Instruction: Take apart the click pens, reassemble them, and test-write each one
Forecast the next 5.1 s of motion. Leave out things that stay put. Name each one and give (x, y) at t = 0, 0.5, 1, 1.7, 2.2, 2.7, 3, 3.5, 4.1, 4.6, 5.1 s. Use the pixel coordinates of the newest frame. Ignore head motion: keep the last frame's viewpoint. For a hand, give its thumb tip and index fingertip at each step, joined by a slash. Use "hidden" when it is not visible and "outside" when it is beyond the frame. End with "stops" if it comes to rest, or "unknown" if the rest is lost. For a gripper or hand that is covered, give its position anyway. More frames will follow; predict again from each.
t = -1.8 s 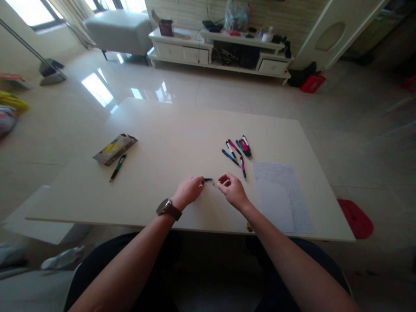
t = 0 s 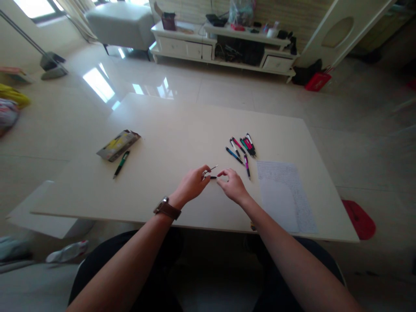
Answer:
white and black click pen: (205, 174) (200, 171) hidden hidden (208, 180) (212, 179) (213, 180) (210, 175) (210, 176) (214, 178) (211, 179)
black pen grip section: (213, 178) (211, 168) (224, 168) (226, 172) (215, 178) (216, 179) (217, 179) (213, 174) (213, 175) (217, 177) (215, 178)
small silver pen tip: (218, 183) (218, 183) (218, 183) (218, 183) hidden hidden hidden (218, 182) (221, 174) (221, 177) hidden
left hand: (211, 177)/(212, 174) (203, 173)/(205, 172) (208, 176)/(209, 178) (210, 179)/(209, 181) (208, 185)/(210, 181) (214, 182)/(214, 179) (217, 183)/(216, 180) (210, 175)/(209, 177) (209, 176)/(209, 181) (213, 178)/(212, 181) (212, 181)/(211, 179)
right hand: (219, 180)/(217, 178) (213, 177)/(209, 174) (228, 171)/(226, 169) (231, 173)/(227, 171) (212, 180)/(210, 178) (216, 172)/(215, 176) (218, 174)/(220, 182) (219, 184)/(214, 182) (220, 171)/(222, 173) (219, 174)/(221, 183) (217, 176)/(219, 183)

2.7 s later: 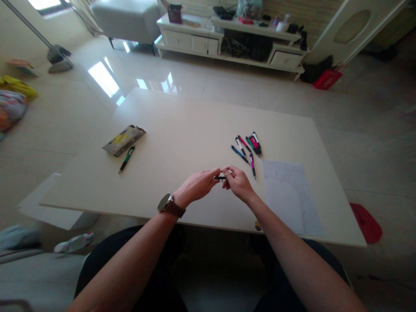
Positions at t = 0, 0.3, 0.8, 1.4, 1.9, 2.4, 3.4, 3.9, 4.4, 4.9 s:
white and black click pen: (218, 178) (219, 178) (215, 173) (216, 174) (219, 176) (217, 178) (218, 177) (219, 173) (227, 173) (264, 172)
black pen grip section: (221, 178) (222, 177) (219, 172) (219, 173) (223, 176) (221, 177) (221, 177) (222, 174) (227, 185) (256, 184)
small silver pen tip: hidden hidden (223, 181) (227, 173) (227, 176) hidden hidden hidden hidden hidden
left hand: (219, 181)/(220, 177) (222, 181)/(221, 178) (215, 173)/(214, 175) (214, 175)/(214, 179) (218, 176)/(217, 179) (218, 180)/(217, 177) (216, 180)/(215, 179) (216, 172)/(210, 161) (226, 177)/(221, 159) (229, 205)/(226, 179)
right hand: (222, 170)/(220, 174) (224, 172)/(226, 181) (224, 183)/(219, 180) (226, 170)/(227, 171) (225, 172)/(227, 182) (223, 174)/(224, 181) (225, 172)/(229, 184) (226, 170)/(227, 183) (223, 173)/(223, 172) (276, 150)/(271, 175)

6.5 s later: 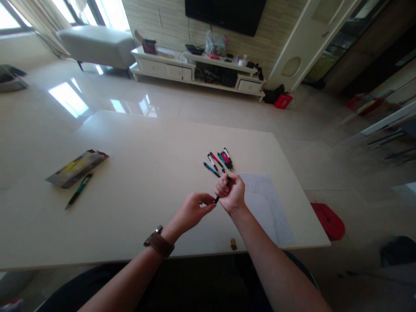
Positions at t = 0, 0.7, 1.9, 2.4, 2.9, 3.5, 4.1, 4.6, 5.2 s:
white and black click pen: (222, 190) (229, 192) (228, 191) (232, 191) (274, 191) (257, 206) (256, 208) (257, 192) (209, 186)
black pen grip section: (216, 199) (223, 202) (222, 201) (225, 200) (263, 190) (248, 204) (247, 206) (256, 198) (233, 193)
left hand: (216, 204)/(216, 203) (201, 199)/(202, 193) (237, 258)/(243, 243) (237, 255)/(248, 241) (236, 257)/(248, 244) (233, 250)/(252, 244) (233, 251)/(252, 245) (234, 258)/(251, 229) (199, 243)/(203, 217)
right hand: (228, 175)/(228, 183) (235, 173)/(237, 186) (236, 172)/(238, 186) (242, 170)/(241, 187) (286, 180)/(266, 185) (241, 205)/(243, 205) (241, 205)/(244, 208) (255, 187)/(247, 194) (216, 197)/(209, 192)

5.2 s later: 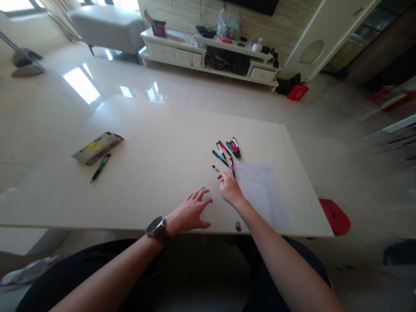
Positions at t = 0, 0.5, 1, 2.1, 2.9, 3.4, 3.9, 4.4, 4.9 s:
white and black click pen: (218, 171) (221, 171) (225, 166) (229, 157) stops
black pen grip section: (240, 180) (225, 176) hidden hidden hidden hidden hidden hidden hidden
green click pen: (101, 167) (109, 158) hidden (180, 162) (204, 169) (201, 173) stops
black pen grip section: hidden hidden hidden (176, 172) (208, 183) (210, 175) (206, 173) (207, 172) (208, 170)
purple click pen: (232, 167) (232, 167) (234, 167) (232, 156) stops
left hand: (206, 222)/(210, 199) (125, 171)/(115, 170) unknown
right hand: (224, 182)/(217, 178) (209, 187)/(208, 183) (214, 181)/(215, 177) (228, 174)/(231, 166) (200, 173)/(200, 174) (207, 171)/(211, 180) (208, 170)/(211, 171) (208, 174)/(211, 171) (210, 170)/(210, 166)

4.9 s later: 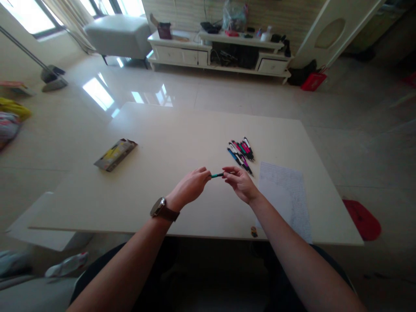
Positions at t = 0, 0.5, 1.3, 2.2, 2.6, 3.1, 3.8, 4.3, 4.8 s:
green click pen: (214, 176) (212, 177) (197, 181) hidden hidden hidden hidden hidden hidden
black pen grip section: (222, 174) (226, 172) (229, 175) (236, 171) (231, 177) (226, 183) (218, 183) stops
thin ink refill: hidden (219, 175) (219, 181) (213, 181) (205, 183) hidden hidden hidden hidden
left hand: (211, 178)/(211, 182) (216, 179)/(213, 181) (202, 189)/(202, 180) (204, 187)/(204, 190) (198, 190)/(197, 192) (211, 186)/(211, 190) (219, 188)/(218, 185) (213, 184)/(213, 188) (215, 183)/(213, 186)
right hand: (223, 175)/(223, 171) (227, 168)/(228, 169) (224, 172)/(226, 174) (229, 171)/(230, 174) (224, 177)/(226, 178) (214, 185)/(217, 185) (217, 177)/(218, 181) (218, 177)/(221, 187) (219, 176)/(222, 190)

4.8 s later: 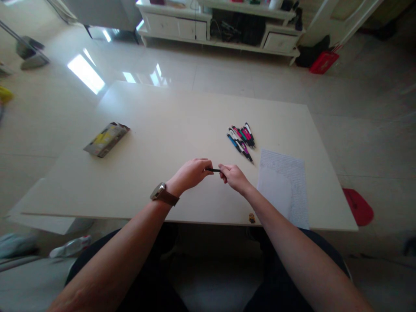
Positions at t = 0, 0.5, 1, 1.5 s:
black pen grip section: (214, 170) (214, 166) (210, 166) (204, 180)
left hand: (214, 171)/(211, 173) (211, 166)/(208, 176) (208, 167)/(209, 170) (200, 183)/(201, 180)
right hand: (218, 163)/(221, 178) (216, 165)/(220, 168) (220, 165)/(225, 165) (218, 172)/(216, 172)

